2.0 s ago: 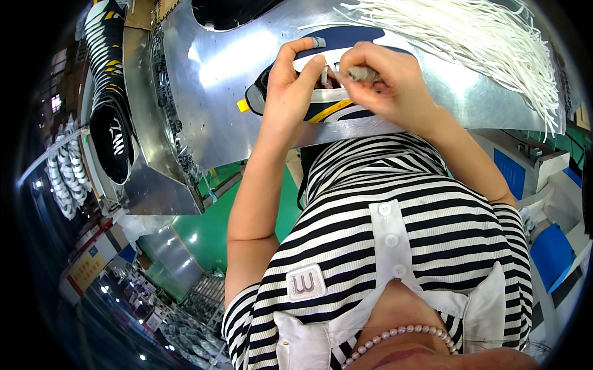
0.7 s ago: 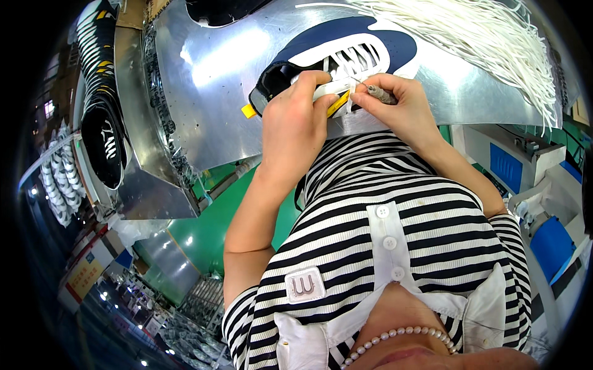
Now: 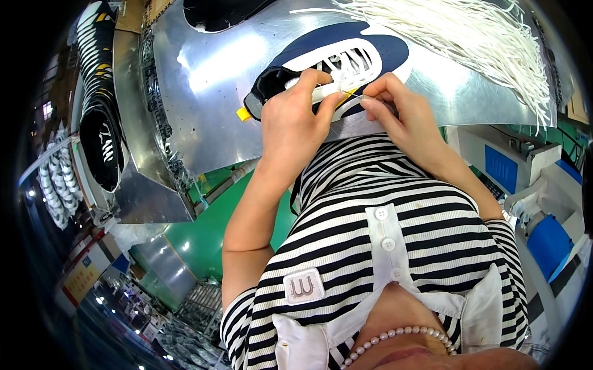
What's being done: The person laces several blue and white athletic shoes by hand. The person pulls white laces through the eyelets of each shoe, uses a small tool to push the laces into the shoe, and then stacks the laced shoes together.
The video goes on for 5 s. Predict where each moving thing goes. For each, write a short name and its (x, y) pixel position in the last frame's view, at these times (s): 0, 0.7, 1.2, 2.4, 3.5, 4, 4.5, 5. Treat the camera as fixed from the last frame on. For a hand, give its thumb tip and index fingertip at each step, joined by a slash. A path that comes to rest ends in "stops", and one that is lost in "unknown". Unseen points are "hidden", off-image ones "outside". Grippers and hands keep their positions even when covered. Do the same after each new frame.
blue and white shoe upper: (329, 70) (331, 69) (340, 84) (78, 168) (107, 155) stops
blue and white shoe upper: hidden hidden hidden outside (198, 80) (255, 84) (284, 57) (286, 51)
small lacing awl: (378, 100) (377, 98) (394, 43) (371, 27) (446, 67) (327, 43) (347, 48) (362, 57)
white shoelace: (345, 67) (348, 66) (364, 85) hidden hidden hidden hidden hidden
white shoelace: hidden hidden hidden hidden (362, 149) (337, 114) (353, 105) (357, 106)
left hand: (338, 95)/(323, 82) (345, 96)/(333, 83) (350, 116)/(346, 99) (101, 150)/(96, 146) (269, 84)/(258, 57) (244, 82)/(235, 85) (279, 39)/(319, 43) (289, 39)/(319, 38)
right hand: (365, 101)/(372, 98) (367, 99)/(374, 99) (376, 43)/(379, 30) (360, 30)/(358, 19) (421, 69)/(409, 48) (306, 55)/(298, 47) (319, 60)/(311, 53) (336, 63)/(332, 65)

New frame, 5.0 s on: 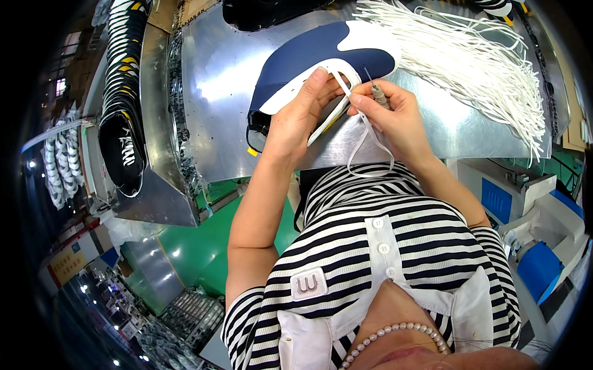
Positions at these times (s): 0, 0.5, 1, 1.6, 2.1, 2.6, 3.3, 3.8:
blue and white shoe upper: (315, 81) (314, 92) (311, 94) (302, 101) (293, 91) (213, 60) (326, 107) (331, 103)
small lacing awl: (378, 93) (377, 97) (376, 97) (409, 55) (393, 48) (423, 171) (368, 54) (381, 122)
white shoelace: (369, 137) (367, 134) (368, 133) (361, 139) (355, 136) (339, 95) (355, 90) (353, 86)
left hand: (319, 70)/(342, 72) (336, 87)/(344, 86) (338, 93)/(342, 88) (318, 99)/(331, 96) (322, 110)/(314, 98) (238, 54)/(231, 41) (350, 110)/(340, 104) (349, 104)/(336, 107)
right hand: (355, 97)/(351, 98) (365, 100)/(368, 91) (366, 100)/(368, 92) (380, 71)/(385, 38) (367, 50)/(373, 49) (411, 174)/(414, 168) (346, 59)/(344, 55) (375, 123)/(375, 120)

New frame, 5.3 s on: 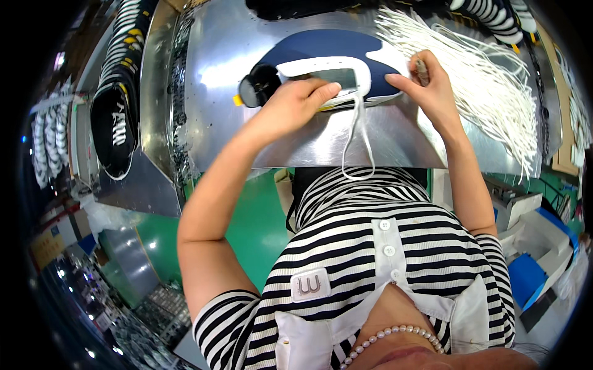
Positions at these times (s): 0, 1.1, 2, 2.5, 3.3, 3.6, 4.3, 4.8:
blue and white shoe upper: (324, 72) (371, 86) (370, 92) (353, 101) (357, 105) (364, 99) (352, 103) (355, 100)
small lacing awl: (420, 70) (456, 99) (423, 96) (395, 97) (398, 100) (414, 84) (395, 76) (409, 105)
white shoelace: (359, 134) (246, 73) (397, 110) (387, 128) (389, 128) (390, 119) (314, 73) (382, 108)
left hand: (341, 88)/(334, 90) (157, 82)/(158, 79) (360, 92)/(359, 86) (373, 95)/(368, 98) (382, 110)/(379, 111) (376, 97)/(372, 100) (96, 118)/(88, 67) (365, 118)/(357, 104)
right hand: (388, 82)/(410, 76) (437, 96)/(447, 100) (404, 93)/(400, 90) (382, 102)/(387, 85) (391, 102)/(395, 100) (407, 84)/(402, 83) (393, 77)/(391, 71) (407, 111)/(401, 98)

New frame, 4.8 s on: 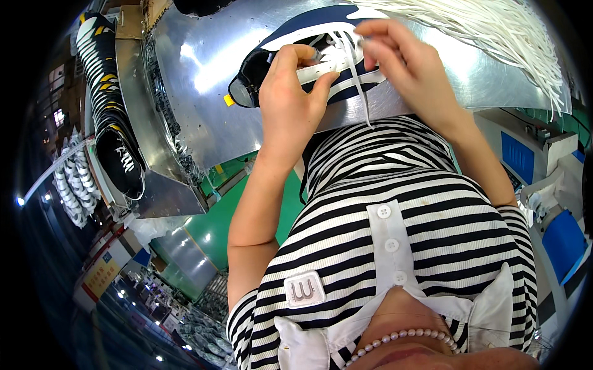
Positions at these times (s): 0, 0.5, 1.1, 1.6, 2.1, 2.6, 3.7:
blue and white shoe upper: (310, 57) (314, 54) (315, 63) (335, 69) (317, 80) (322, 70) (315, 51)
small lacing awl: (372, 42) (366, 73) (346, 64) outside (348, 42) hidden (388, 41)
white shoelace: (347, 55) (346, 59) (351, 88) (350, 60) (344, 77) (339, 77) (353, 46)
left hand: (330, 73)/(314, 61) (338, 77)/(323, 68) (346, 96)/(330, 84) (350, 106)/(321, 62) (328, 70)/(302, 49) (321, 76)/(303, 53) (348, 74)/(327, 56)
right hand: (372, 50)/(360, 36) (358, 74)/(362, 73) (347, 68)/(342, 61) outside (336, 50)/(334, 39) (351, 74)/(359, 65) (371, 49)/(381, 40)

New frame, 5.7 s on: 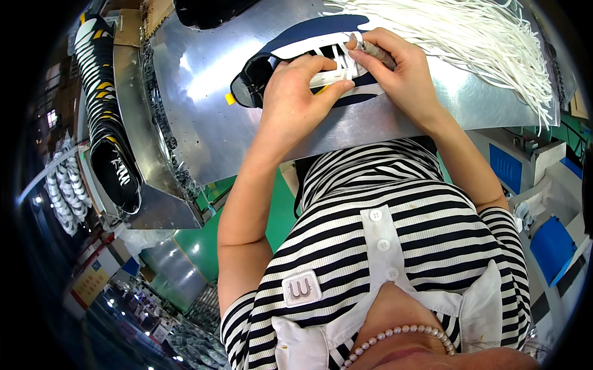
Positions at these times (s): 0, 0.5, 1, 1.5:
blue and white shoe upper: (313, 63) (320, 63) (323, 74) (316, 85)
small lacing awl: (374, 51) (386, 91) (366, 83) (345, 75)
white shoelace: (345, 63) (347, 59) (355, 76) (340, 99)
left hand: (345, 83)/(332, 70) (349, 81)/(329, 72) (348, 100)/(342, 95) (335, 106)/(338, 103)
right hand: (354, 58)/(356, 48) (374, 88)/(379, 84) (370, 93)/(376, 84) (350, 91)/(344, 76)

